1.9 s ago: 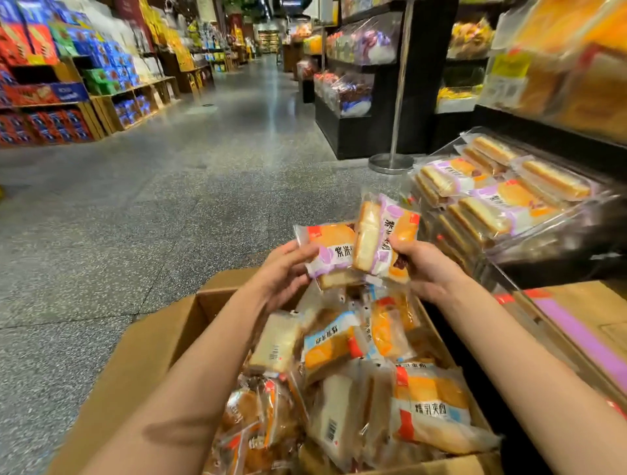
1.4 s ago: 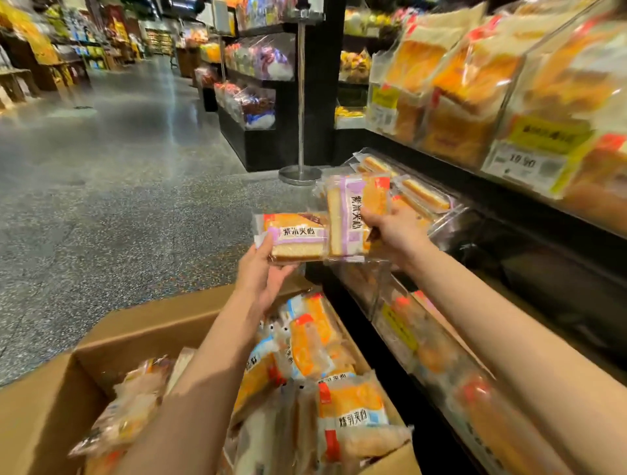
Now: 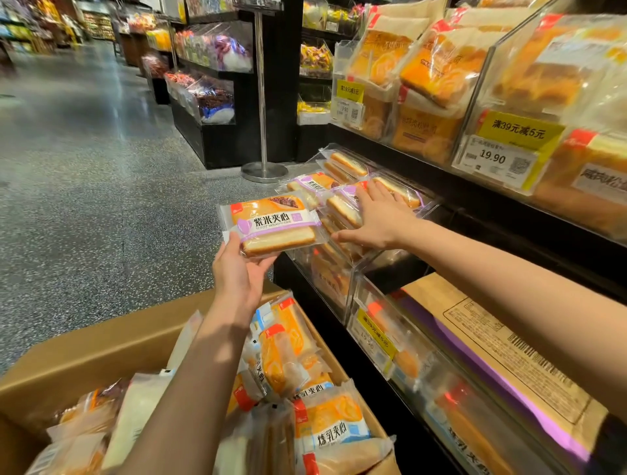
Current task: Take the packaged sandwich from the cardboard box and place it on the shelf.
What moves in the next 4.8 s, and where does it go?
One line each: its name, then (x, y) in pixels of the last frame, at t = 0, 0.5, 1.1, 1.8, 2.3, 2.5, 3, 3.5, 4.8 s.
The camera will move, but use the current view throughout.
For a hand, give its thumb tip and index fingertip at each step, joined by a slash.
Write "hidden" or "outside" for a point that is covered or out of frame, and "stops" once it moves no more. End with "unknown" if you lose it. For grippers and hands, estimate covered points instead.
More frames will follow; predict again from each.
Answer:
purple-label packaged sandwich: (273, 225) (272, 228) (308, 176) (314, 178) stops
blue-label packaged sandwich: (243, 392) (243, 392) (243, 392) (243, 392) (207, 407) (215, 391) (102, 339) (84, 334) (441, 237)
blue-label packaged sandwich: hidden hidden hidden hidden (160, 377) (160, 377) (160, 377) (147, 376) (541, 395)
left hand: (238, 232)/(250, 224) (231, 225)/(253, 219) (242, 240)/(250, 230) (252, 264)/(263, 260) (156, 356)/(160, 345) (197, 396)/(191, 348) (116, 345)/(114, 338) (102, 335)/(75, 337) (499, 299)/(473, 266)
right hand: (332, 233)/(356, 181) (287, 262)/(263, 188) (292, 181)/(323, 164) (261, 179)/(266, 167) (218, 396)/(241, 387) (221, 380)/(226, 345) (219, 324)/(213, 317) (210, 320)/(216, 331) (543, 299)/(539, 299)

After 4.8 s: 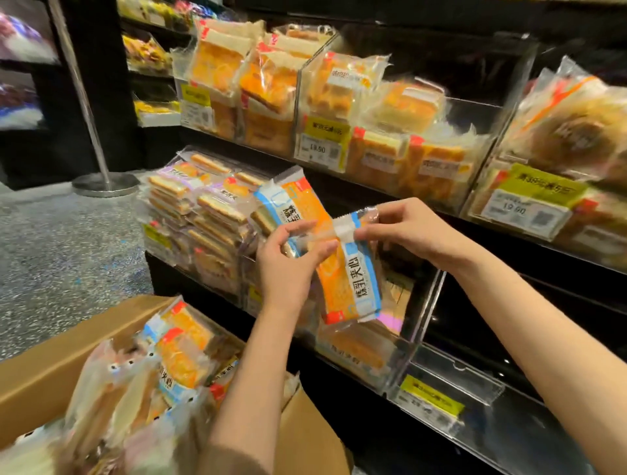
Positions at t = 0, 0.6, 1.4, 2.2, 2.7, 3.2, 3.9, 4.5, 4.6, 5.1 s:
blue-label packaged sandwich: (292, 208) (276, 228) (250, 260) (255, 254) (282, 253) (303, 248) (316, 246) (334, 257) stops
blue-label packaged sandwich: (348, 274) (356, 240) (372, 243) (373, 299) (372, 275) (389, 282) stops
left hand: (333, 240)/(314, 222) (293, 234)/(303, 237) (242, 256)/(248, 237) (251, 258)/(202, 232) (276, 245)/(211, 235) (267, 240)/(234, 241) (294, 281)/(285, 255) (246, 340)/(252, 309) (216, 360)/(221, 336) (195, 417)/(197, 388)
right hand: (354, 233)/(354, 235) (365, 265)/(375, 225) (363, 234)/(384, 236) (356, 279)/(359, 256) (376, 282)/(375, 271) (294, 271)/(304, 227) (319, 254)/(325, 231) (280, 239)/(270, 245) (248, 258)/(241, 266) (265, 425)/(250, 402)

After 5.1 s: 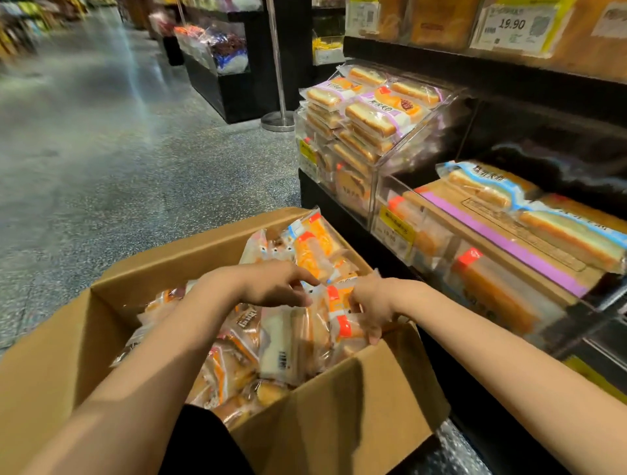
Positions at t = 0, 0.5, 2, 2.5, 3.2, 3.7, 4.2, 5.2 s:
blue-label packaged sandwich: (345, 299) (349, 302) (363, 282) (390, 201) (577, 188) (565, 207) (597, 207) (597, 207)
blue-label packaged sandwich: hidden hidden (294, 229) (324, 178) (449, 171) (456, 175) (453, 178) (490, 163)
left hand: (310, 300)/(317, 282) (320, 301)/(320, 277) (292, 234)/(278, 224) (353, 192)/(338, 181) (435, 178)/(424, 174) (441, 183)/(429, 175) (423, 176)/(425, 172) (381, 190)/(399, 177)
right hand: (370, 338)/(360, 315) (376, 335)/(368, 318) (366, 277)/(363, 262) (382, 190)/(390, 117) (549, 226)/(569, 145) (534, 234)/(549, 182) (456, 218)/(476, 117) (452, 182)/(459, 143)

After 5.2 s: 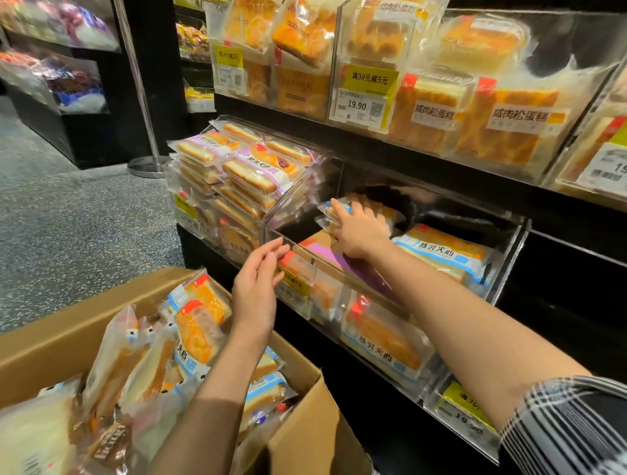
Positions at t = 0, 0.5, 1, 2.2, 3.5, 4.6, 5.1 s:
blue-label packaged sandwich: (361, 214) (354, 224) stops
blue-label packaged sandwich: hidden hidden hidden (157, 317) (364, 200) (354, 204) (359, 206)
blue-label packaged sandwich: hidden hidden hidden (76, 352) (245, 252) (260, 259) (342, 272)
left hand: (269, 250)/(285, 235) (256, 299)/(275, 293) (167, 368)/(173, 367) (146, 322)/(145, 328) (230, 256)/(231, 249) (243, 255)/(241, 253) (311, 249)/(314, 241)
right hand: (334, 231)/(334, 196) (307, 213)/(291, 220) (204, 365)/(197, 355) (123, 378)/(133, 365) (379, 206)/(371, 204) (327, 194)/(330, 179) (333, 299)/(318, 228)

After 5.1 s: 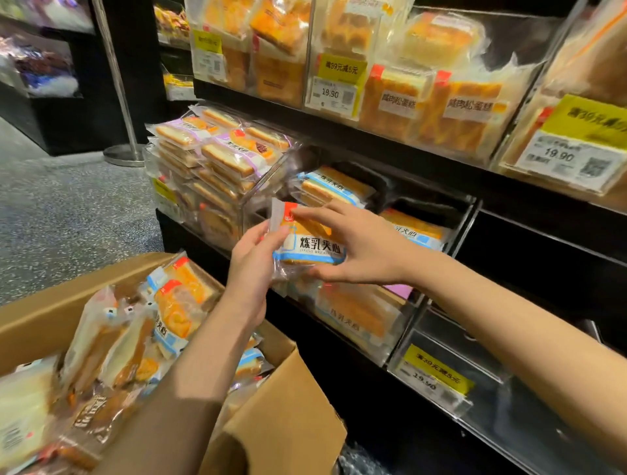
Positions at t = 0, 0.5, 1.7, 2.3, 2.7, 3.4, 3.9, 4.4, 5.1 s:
blue-label packaged sandwich: (310, 240) (388, 225) (429, 216) stops
blue-label packaged sandwich: (185, 407) (185, 407) (185, 407) (185, 407) (155, 367) (139, 335) (140, 333) (145, 266) (231, 230)
blue-label packaged sandwich: (216, 422) (216, 422) (216, 422) (216, 422) (216, 422) (216, 422) (215, 424) (204, 330) (350, 217)
left hand: (285, 225)/(288, 219) (320, 252)/(329, 232) (232, 319)/(238, 310) (156, 380)/(158, 373) (173, 295)/(176, 324) (143, 311)/(132, 309) (137, 298)/(124, 304) (133, 289)/(140, 285) (229, 230)/(231, 223)
right hand: (304, 269)/(291, 205) (371, 262)/(391, 209) (258, 231)/(249, 223) (201, 371)/(173, 375) (175, 330)/(184, 331) (197, 385)/(216, 385) (231, 399)/(239, 395) (218, 266)/(236, 283) (372, 174)/(363, 177)

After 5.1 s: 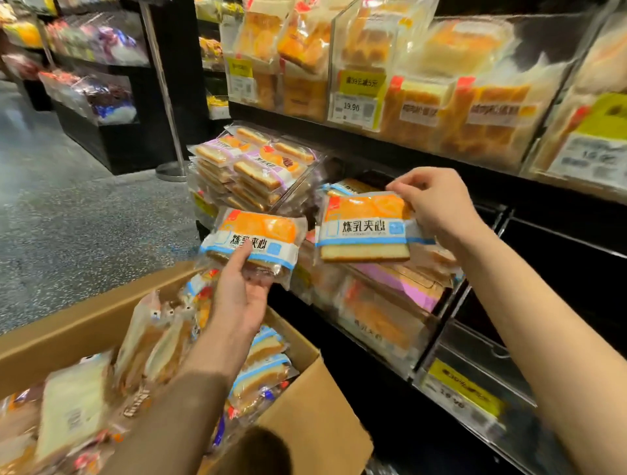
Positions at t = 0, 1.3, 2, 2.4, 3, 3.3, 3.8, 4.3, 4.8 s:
blue-label packaged sandwich: (348, 189) (348, 189) (348, 189) (348, 189) (354, 205) (351, 198) (366, 201) (366, 201) hidden
blue-label packaged sandwich: (255, 242) (295, 244) (317, 234) (333, 238) (328, 234) (336, 238) (325, 235) stops
blue-label packaged sandwich: (367, 228) (401, 279) (390, 277) (390, 277) (390, 277) (390, 277) (390, 277) (390, 277) hidden
left hand: (254, 242)/(256, 235) (295, 254)/(296, 243) (285, 248)/(289, 233) (336, 245)/(332, 231) (339, 232)/(326, 228) (318, 218)/(307, 208) (272, 212)/(285, 197) (153, 322)/(158, 316) (115, 387)/(50, 370)
right hand: (392, 185)/(383, 189) (363, 252)/(374, 239) (323, 245)/(336, 242) (397, 243)/(386, 214) (378, 226)/(383, 183) (353, 215)/(348, 187) (321, 192)/(314, 191) (215, 306)/(205, 313) (161, 369)/(159, 378)

